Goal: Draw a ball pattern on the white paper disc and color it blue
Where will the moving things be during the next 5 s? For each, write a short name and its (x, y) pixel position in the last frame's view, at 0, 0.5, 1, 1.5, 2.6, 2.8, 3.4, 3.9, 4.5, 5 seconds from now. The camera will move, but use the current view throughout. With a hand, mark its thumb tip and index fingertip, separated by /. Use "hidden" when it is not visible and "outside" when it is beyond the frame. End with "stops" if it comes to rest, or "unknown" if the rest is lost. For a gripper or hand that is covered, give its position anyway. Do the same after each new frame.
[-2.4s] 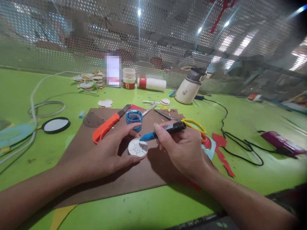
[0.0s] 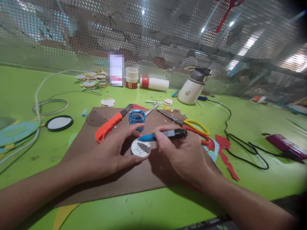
blue and black marker pen: (162, 135) (162, 135) (161, 136) (160, 140) (161, 135) (161, 135) (160, 134) (170, 128) (165, 131) (161, 134)
left hand: (146, 156)/(146, 133) (145, 156)/(144, 137) (145, 157)/(144, 135) (145, 156)/(147, 128) (145, 158)/(146, 134) (146, 157)/(147, 131) (145, 157)/(145, 134) (145, 159)/(144, 126) (145, 157)/(143, 132) (145, 158)/(141, 139)
right hand: (154, 133)/(150, 138) (154, 132)/(152, 139) (152, 133)/(149, 141) (152, 138)/(146, 144) (151, 134)/(149, 141) (150, 134)/(147, 143) (148, 131)/(149, 140) (157, 121)/(161, 133) (153, 134)/(155, 135) (148, 137)/(149, 140)

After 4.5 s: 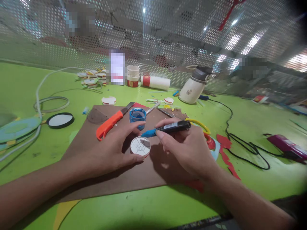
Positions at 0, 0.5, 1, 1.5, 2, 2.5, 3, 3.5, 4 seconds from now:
blue and black marker pen: (166, 129) (161, 132) (160, 133) (159, 133) (158, 136) (167, 128) (161, 131) (159, 133) (158, 134)
left hand: (145, 155)/(143, 131) (145, 156)/(141, 138) unknown
right hand: (153, 133)/(156, 133) (148, 136)/(149, 138) (147, 137)/(148, 138) (146, 137)/(146, 138) (145, 139)/(142, 139) (152, 129)/(156, 136) (147, 133)/(149, 137) (147, 137)/(146, 138) (148, 137)/(145, 139)

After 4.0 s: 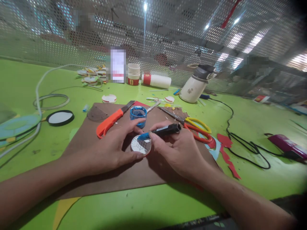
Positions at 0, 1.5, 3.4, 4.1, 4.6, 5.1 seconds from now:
blue and black marker pen: (159, 133) (161, 131) (167, 129) (162, 133) stops
left hand: (147, 153)/(146, 132) (145, 153)/(146, 122) unknown
right hand: (149, 136)/(146, 137) (151, 132)/(148, 136) (155, 129)/(159, 135) (149, 132)/(148, 136) (149, 132)/(146, 136) (146, 129)/(150, 137)

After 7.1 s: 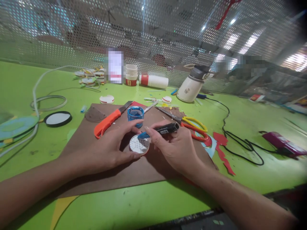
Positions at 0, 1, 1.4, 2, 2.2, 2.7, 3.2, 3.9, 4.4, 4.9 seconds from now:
left hand: (144, 152)/(147, 133) (142, 154)/(143, 124) (143, 153)/(145, 126) (143, 153)/(145, 127) (143, 153)/(145, 126) (143, 153)/(144, 134) (144, 152)/(143, 133) (142, 152)/(142, 133) (143, 152)/(141, 135) (142, 151)/(142, 131)
right hand: (142, 127)/(147, 135) (150, 132)/(152, 131) (147, 130)/(149, 135) (144, 132)/(146, 134) (145, 133)/(145, 135) (144, 133)/(143, 136) (145, 127)/(146, 135) (147, 127)/(150, 137) (146, 129)/(150, 140) (146, 129)/(150, 140)

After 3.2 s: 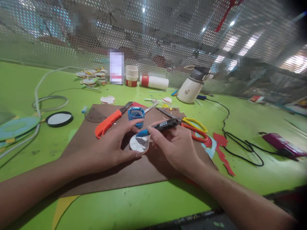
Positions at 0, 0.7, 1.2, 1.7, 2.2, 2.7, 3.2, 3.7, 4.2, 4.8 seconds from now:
left hand: (145, 152)/(143, 134) (142, 153)/(143, 134) (143, 153)/(142, 135) (143, 151)/(143, 132) (143, 152)/(145, 126) (143, 154)/(143, 127) (142, 152)/(143, 122) (142, 152)/(145, 123) (143, 151)/(145, 124) (144, 151)/(145, 128)
right hand: (145, 128)/(147, 135) (147, 128)/(151, 138) (146, 129)/(151, 141) (146, 130)/(151, 141) (144, 132)/(149, 139) (152, 125)/(160, 138) (150, 125)/(155, 133) (146, 129)/(147, 135) (142, 131)/(144, 138) (150, 123)/(161, 140)

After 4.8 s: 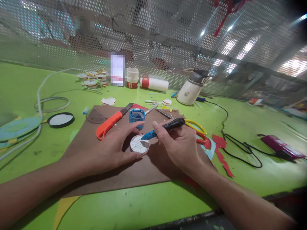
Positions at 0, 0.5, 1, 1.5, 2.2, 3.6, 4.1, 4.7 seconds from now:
right hand: (151, 125)/(162, 141) (148, 127)/(149, 136) (150, 125)/(152, 135) (148, 129)/(147, 136) (145, 128)/(145, 137) (147, 129)/(150, 134) (145, 131)/(148, 135) (145, 130)/(148, 136)

